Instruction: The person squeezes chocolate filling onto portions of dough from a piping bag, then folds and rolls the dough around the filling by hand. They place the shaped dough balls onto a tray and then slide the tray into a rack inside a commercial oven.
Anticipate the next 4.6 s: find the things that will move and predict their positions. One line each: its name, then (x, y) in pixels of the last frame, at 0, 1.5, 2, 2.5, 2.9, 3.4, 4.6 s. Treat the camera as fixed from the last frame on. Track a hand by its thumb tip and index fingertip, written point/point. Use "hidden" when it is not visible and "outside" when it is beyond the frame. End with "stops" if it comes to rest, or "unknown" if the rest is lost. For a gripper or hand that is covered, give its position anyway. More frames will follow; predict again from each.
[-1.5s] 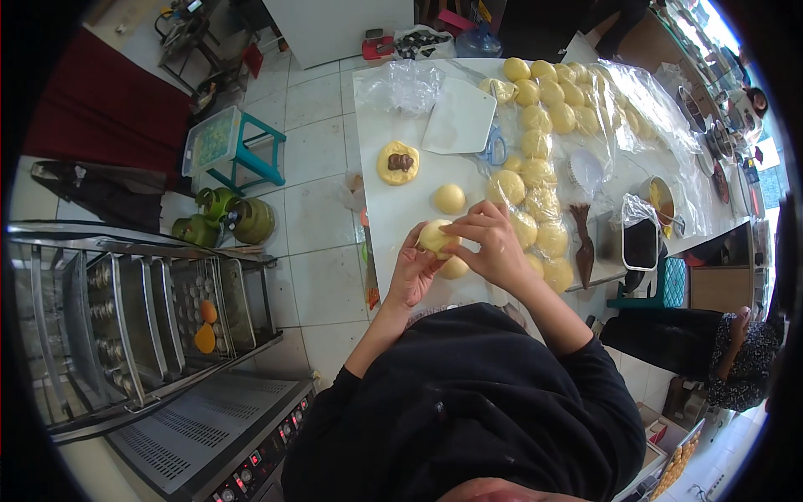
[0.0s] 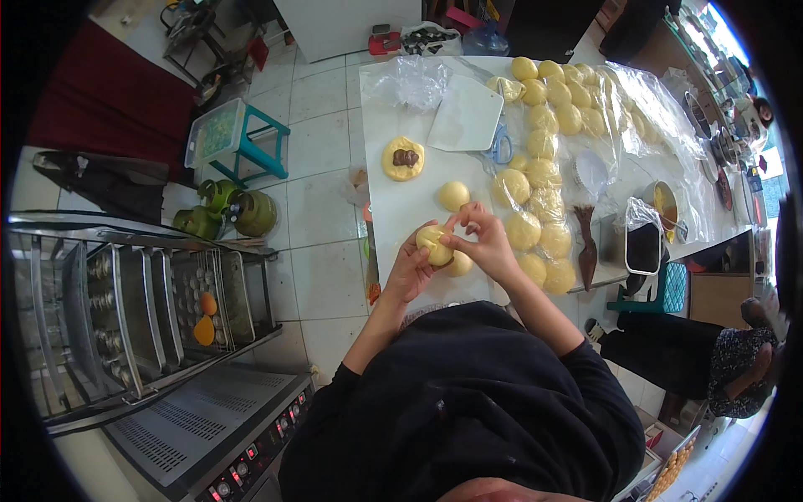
yellow filled dough ball: (434, 245) (422, 229) (415, 221) stops
left hand: (424, 243)/(434, 218) (422, 240)/(418, 205) (414, 229)/(398, 185) (402, 183)/(400, 148) (403, 172)/(403, 150) (396, 166)/(401, 163) (395, 165)/(379, 147)
right hand: (447, 235)/(448, 225) (440, 237)/(427, 205) (429, 217)/(424, 174) (420, 176)/(415, 144) (412, 170)/(409, 153) (416, 174)/(412, 168) (423, 160)/(419, 152)

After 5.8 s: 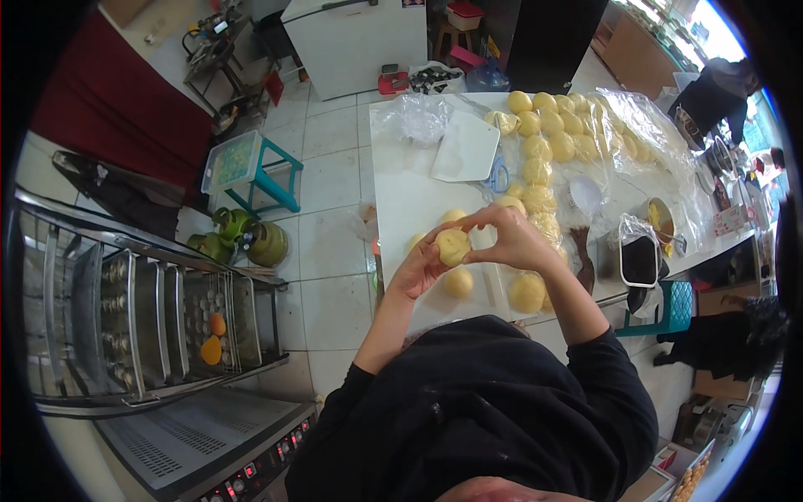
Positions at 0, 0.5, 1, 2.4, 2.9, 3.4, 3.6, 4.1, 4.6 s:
left hand: (434, 238)/(454, 221) (458, 254)/(449, 223) (439, 240)/(452, 219) (459, 251)/(451, 224) (436, 239)/(458, 228) stops
right hand: (471, 239)/(467, 221) (470, 243)/(466, 230) (469, 240)/(468, 231) (469, 244)/(468, 236) (470, 249)/(468, 236) (469, 246)/(463, 235) (467, 245)/(466, 236) (461, 236)/(460, 228) (455, 236)/(458, 223)

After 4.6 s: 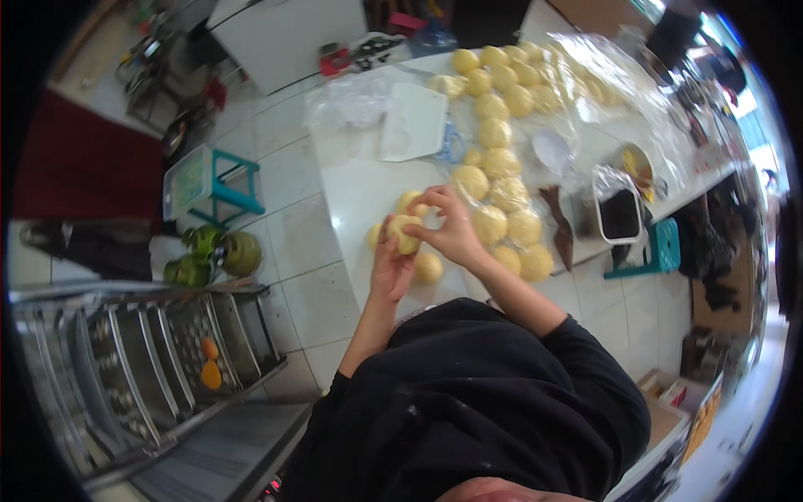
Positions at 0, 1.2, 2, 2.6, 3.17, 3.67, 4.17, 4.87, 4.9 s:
yellow filled dough ball: (404, 232) (364, 192) stops
left hand: (394, 230)/(398, 211) (373, 195)/(369, 175) (377, 198)/(366, 171) (422, 226)/(404, 179) (403, 250)/(364, 214) (406, 250)/(369, 212) (333, 226)/(312, 210) stops
right hand: (411, 223)/(412, 209) (582, 286)/(562, 272) (550, 238)/(523, 226) (421, 238)/(421, 208) (394, 257)/(390, 229) (418, 274)/(416, 248) (577, 281)/(564, 276) (563, 266)/(560, 270) (564, 266)/(560, 270)

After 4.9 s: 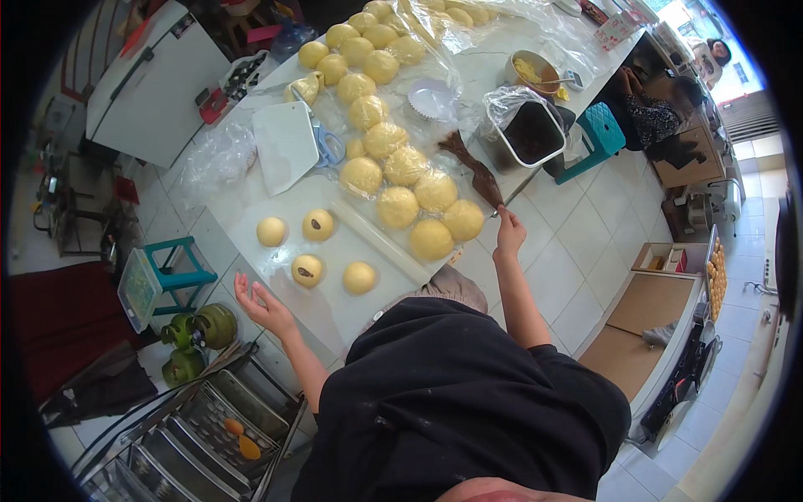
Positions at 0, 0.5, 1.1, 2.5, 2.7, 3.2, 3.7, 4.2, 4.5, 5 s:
left hand: (254, 281)/(238, 273) (254, 277)/(236, 271) (300, 232)/(257, 211) (238, 287)/(222, 280) (236, 288)/(221, 280) (237, 292)/(223, 284) (253, 296)/(240, 289) (381, 285)/(340, 252) (378, 281)/(338, 249) (361, 283)/(325, 263)
right hand: (500, 203)/(499, 207) (523, 207)/(506, 210) (286, 244)/(277, 223) (508, 207)/(504, 212) (504, 203)/(503, 207) (507, 203)/(503, 207) (532, 206)/(514, 205) (375, 284)/(363, 267) (384, 290)/(369, 271) (468, 191)/(466, 174)

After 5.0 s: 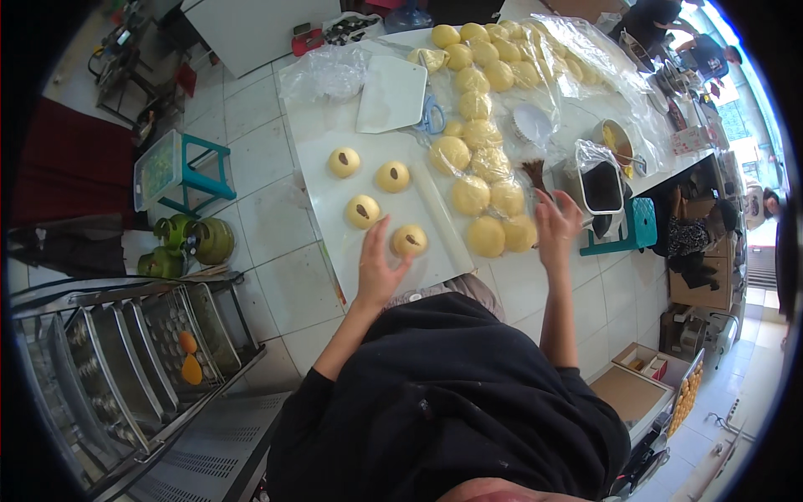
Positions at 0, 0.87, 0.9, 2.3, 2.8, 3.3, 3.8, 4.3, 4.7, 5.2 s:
yellow filled dough ball: (409, 241) (409, 241) (409, 241) (515, 343) (416, 248) (415, 264) stops
baking tray with three round pans of dough balls: hidden hidden hidden (428, 267) (428, 267) (428, 267) (439, 289) (453, 302) (479, 354) (421, 435)
left hand: (407, 249)/(386, 214) (287, 291)/(269, 280) (287, 293)/(269, 282) (426, 322)/(422, 316) (383, 365)/(380, 355) (374, 371)/(372, 362) (384, 320)/(385, 312) (398, 338)/(398, 341) (435, 419)/(434, 421) (430, 470)/(433, 472)
right hand: (537, 210)/(539, 196) (555, 240)/(574, 232) (541, 234)/(560, 221) (521, 347)/(512, 330) (424, 251)/(405, 231) (453, 264)/(451, 259) (470, 319)/(465, 315) (533, 282)/(516, 286) (547, 359)/(543, 349) (515, 365)/(510, 367)

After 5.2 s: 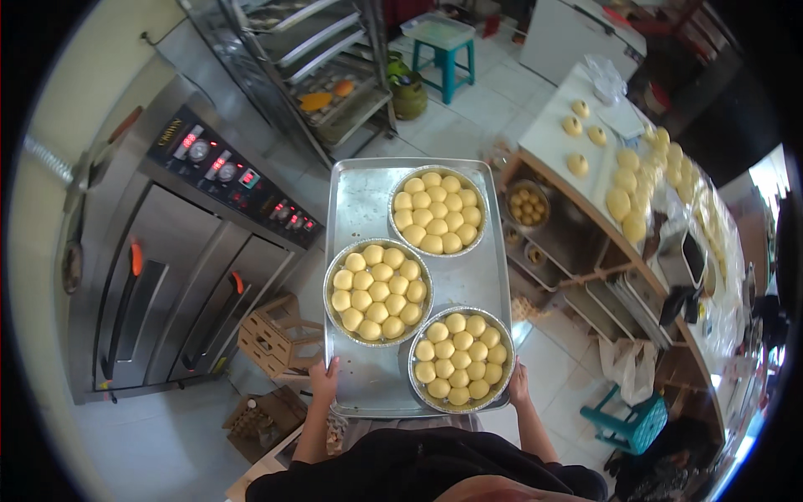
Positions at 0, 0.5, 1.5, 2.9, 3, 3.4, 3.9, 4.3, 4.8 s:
baking tray with three round pans of dough balls: (418, 284) (377, 139) (364, 63) hidden hidden hidden (324, 49) stops
empty greased metal baking tray: hidden (328, 44) hidden hidden (341, 68) (391, 56) (520, 201) (502, 383) (510, 297)
left hand: (337, 357)/(332, 365) (311, 224)/(308, 239) (322, 118)/(323, 127) (305, 139)/(311, 141) (294, 137)/(303, 141) (307, 101)/(322, 104) (378, 212)/(401, 213) (424, 334)/(439, 339) (444, 247)/(449, 250)
right hand: (516, 358)/(503, 363) (503, 198)/(492, 208) (440, 65)/(435, 77) (347, 90)/(349, 91) (351, 95)/(355, 94) (432, 118)/(437, 110) (493, 398)/(514, 390) (376, 477)/(393, 472) (415, 390)/(425, 385)

